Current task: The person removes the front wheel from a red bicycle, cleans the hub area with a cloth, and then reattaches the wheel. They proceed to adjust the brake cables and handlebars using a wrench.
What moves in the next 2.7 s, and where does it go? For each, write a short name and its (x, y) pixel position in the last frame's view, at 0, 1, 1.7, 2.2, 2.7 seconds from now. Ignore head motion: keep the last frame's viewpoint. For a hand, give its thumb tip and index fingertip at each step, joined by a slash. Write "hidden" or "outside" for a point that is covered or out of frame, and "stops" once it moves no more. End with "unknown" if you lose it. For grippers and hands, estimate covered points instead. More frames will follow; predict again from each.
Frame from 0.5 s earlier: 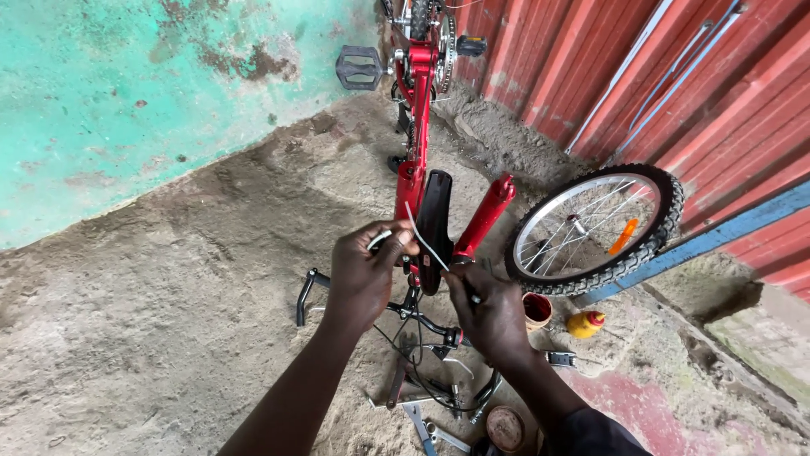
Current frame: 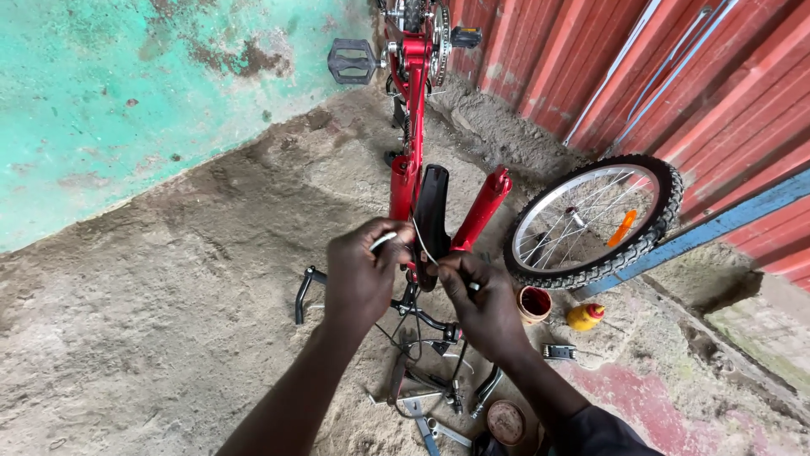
black brake cable with bare wire end: (473, 288) (475, 305) (469, 306) (456, 308) (487, 269)
small curved silver brake cable guide tube: (382, 239) (403, 292) (412, 295) (416, 278) (397, 259)
left hand: (408, 235)/(412, 234) (408, 299)/(410, 296) (412, 292)/(410, 289) (414, 274)/(417, 267) (412, 258)/(399, 235)
right hand: (444, 271)/(430, 274) (452, 288)/(452, 295) (446, 285)/(441, 289) (436, 276)/(434, 281) (461, 254)/(452, 256)

